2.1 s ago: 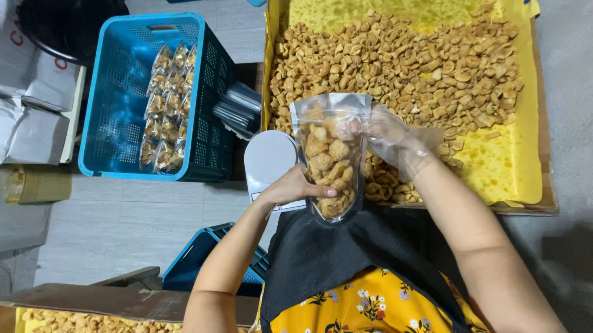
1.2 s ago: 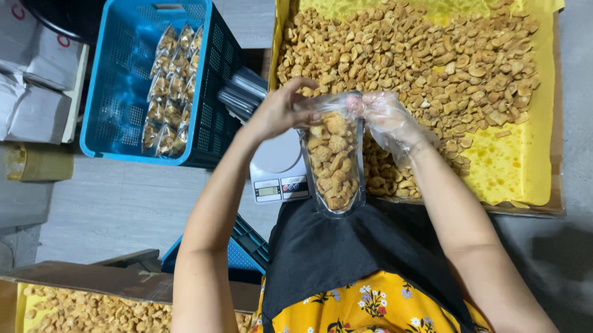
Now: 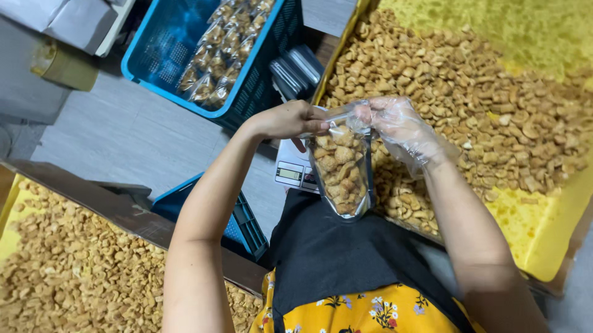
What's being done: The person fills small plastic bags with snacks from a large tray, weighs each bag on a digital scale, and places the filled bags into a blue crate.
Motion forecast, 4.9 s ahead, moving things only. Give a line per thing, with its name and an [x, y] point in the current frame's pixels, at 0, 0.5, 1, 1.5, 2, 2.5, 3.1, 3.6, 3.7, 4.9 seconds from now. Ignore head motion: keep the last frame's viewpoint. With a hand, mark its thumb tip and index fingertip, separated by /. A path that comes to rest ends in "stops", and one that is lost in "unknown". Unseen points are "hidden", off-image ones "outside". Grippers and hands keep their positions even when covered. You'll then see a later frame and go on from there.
clear plastic snack pouch: [340, 162] [185, 38] [172, 65] [189, 89] [181, 77] stops
clear plastic snack pouch: hidden hidden hidden hidden hidden [282, 95] [380, 110] [425, 118] [423, 124] [411, 138]
left hand: [330, 125]/[333, 132] [138, 14]/outside [141, 51]/[147, 48] [169, 84]/[170, 85] [223, 49]/[223, 64] [281, 95]/[279, 97] [384, 138]/[383, 135] [402, 143]/[415, 140] [405, 148]/[409, 148] [367, 118]/[363, 108]
right hand: [357, 111]/[350, 111] outside [167, 38]/[157, 33] [170, 62]/[175, 63] [265, 17]/[267, 9] [384, 140]/[382, 132] [390, 135]/[391, 146] [412, 147]/[407, 152] [413, 151]/[408, 153] [448, 159]/[443, 160]

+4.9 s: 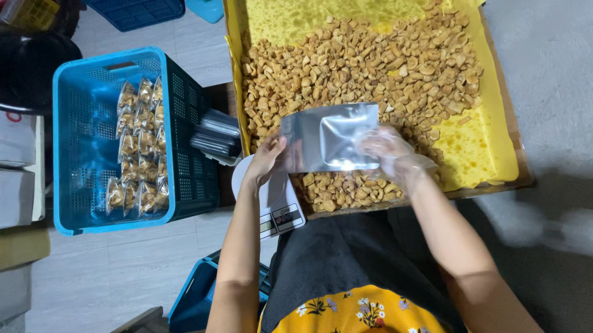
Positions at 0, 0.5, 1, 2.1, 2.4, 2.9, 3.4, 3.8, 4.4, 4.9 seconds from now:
clear plastic snack pouch: [329, 138] [336, 138] [346, 122] [305, 135] [304, 134] [315, 134] [336, 126] [332, 130] [339, 134] [353, 138]
left hand: [286, 141]/[280, 133] [304, 130]/[301, 138] [299, 121]/[305, 125] [288, 156]/[296, 128] [283, 154]/[291, 126] [301, 148]/[310, 118] [323, 140]/[324, 113] [323, 143]/[324, 115] [329, 145]/[332, 115] [347, 150]/[345, 118]
right hand: [363, 141]/[361, 142] [363, 141]/[357, 136] [382, 125]/[378, 130] [322, 71]/[311, 57] [336, 89]/[330, 68] [354, 90]/[342, 91] [356, 112]/[352, 99] [370, 124]/[361, 109] [413, 167]/[418, 160] [405, 123]/[400, 102]

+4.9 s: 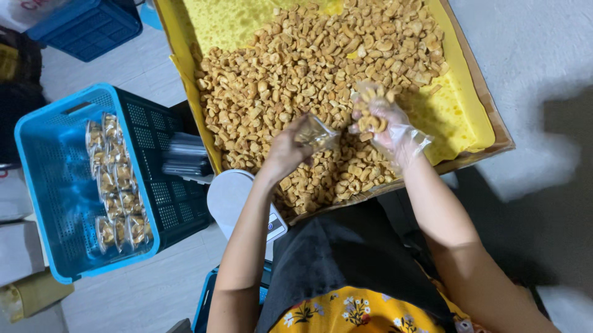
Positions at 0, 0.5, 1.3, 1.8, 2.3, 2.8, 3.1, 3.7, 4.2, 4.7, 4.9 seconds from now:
clear plastic snack pouch: [317, 135] [330, 122] [288, 124] [293, 125] [314, 120] [321, 116] [325, 118] [298, 132] [302, 124] [291, 138] [285, 138]
handful of golden snacks: [372, 111] [331, 117] hidden hidden hidden hidden hidden hidden hidden hidden hidden
handful of golden snacks: hidden hidden hidden [343, 165] [338, 93] [322, 114] hidden hidden hidden hidden hidden
left hand: [313, 148]/[305, 116] [334, 134]/[320, 104] [278, 134]/[269, 105] [284, 135]/[277, 103] [315, 135]/[304, 102] [328, 130]/[310, 95] [310, 123]/[309, 96] [285, 138]/[290, 111] [295, 133]/[292, 104] [275, 148]/[282, 116] [270, 151]/[276, 121]
right hand: [365, 109]/[359, 88] [340, 91]/[328, 85] [320, 198]/[307, 175] [343, 175]/[345, 153] [352, 71]/[327, 62] [323, 72]/[322, 54] [371, 70]/[364, 73] [358, 157]/[359, 147] [297, 114]/[285, 89] [339, 160]/[334, 146] [338, 174]/[338, 166]

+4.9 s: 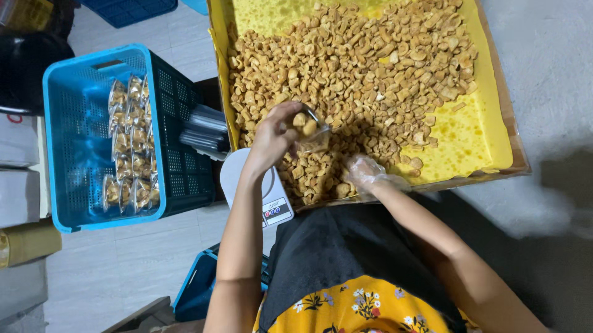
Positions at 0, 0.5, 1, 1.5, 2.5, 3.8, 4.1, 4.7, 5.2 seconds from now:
clear plastic snack pouch: [309, 128] [310, 129] [303, 139] [227, 175] [208, 175] [260, 88] [251, 88] [240, 91] [279, 193]
left hand: [292, 138]/[304, 110] [293, 141]/[307, 109] [283, 145]/[296, 117] [211, 187]/[209, 156] [204, 197]/[169, 169] [226, 80]/[226, 60] [220, 78]/[221, 60] [218, 74]/[208, 58] [261, 148]/[253, 150]
right hand: [347, 176]/[349, 169] [357, 145]/[354, 136] [334, 95]/[325, 80] [295, 136]/[289, 131] [271, 148]/[266, 142] [310, 109]/[299, 102] [301, 110]/[293, 108] [284, 134]/[274, 134] [293, 158]/[263, 130]

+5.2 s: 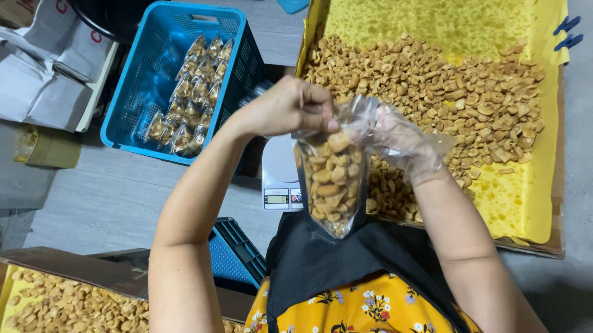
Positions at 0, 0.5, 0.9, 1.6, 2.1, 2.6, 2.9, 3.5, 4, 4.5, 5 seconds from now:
clear plastic snack pouch: [334, 171] [337, 184] [335, 181] [326, 182] [298, 115] [250, 100] [164, 51] [176, 103] [179, 119] [176, 109] [176, 109]
left hand: [334, 126]/[324, 126] [333, 139]/[326, 139] [328, 130]/[328, 120] [296, 148]/[292, 138] [282, 115]/[290, 89] [207, 71]/[216, 70] [107, 38]/[107, 10] [141, 92]/[141, 81] [152, 109]/[146, 101] [266, 122]/[263, 128] [263, 124]/[263, 126]
right hand: [367, 141]/[342, 111] [344, 136]/[341, 128] [348, 129]/[345, 128] [335, 129]/[335, 126] [308, 95]/[299, 82] [221, 48]/[218, 45] [137, 5]/[127, 0] [151, 76]/[151, 75] [169, 89]/[160, 84] [308, 83]/[305, 76] [374, 127]/[370, 124]

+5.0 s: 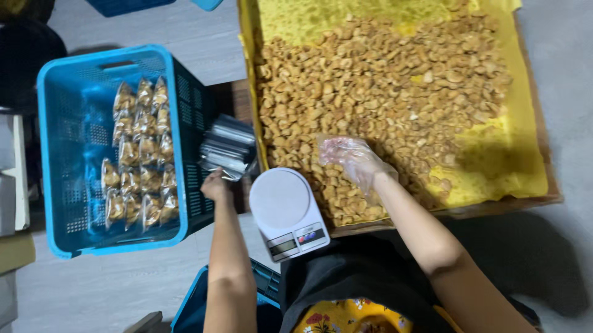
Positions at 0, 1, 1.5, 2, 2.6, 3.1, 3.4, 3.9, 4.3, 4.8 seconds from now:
clear plastic snack pouch: [223, 165] [341, 114] [334, 132] [377, 120] [371, 129] [374, 128] [390, 126] [392, 105] [390, 106] [385, 113]
left hand: [218, 164]/[219, 167] [335, 143]/[340, 137] [339, 150]/[341, 121] [348, 142]/[336, 108] [323, 125]/[318, 130] [320, 123]/[321, 122] [324, 125]/[328, 129] [370, 117]/[392, 107] [365, 121]/[396, 86] [363, 129]/[384, 94]
right hand: [333, 146]/[328, 141] [342, 139]/[339, 142] [358, 128]/[353, 129] [376, 121]/[371, 109] [422, 139]/[416, 131] [424, 137]/[417, 134] [447, 130]/[443, 125] [397, 117]/[393, 109] [426, 141]/[454, 120] [390, 177]/[392, 164]

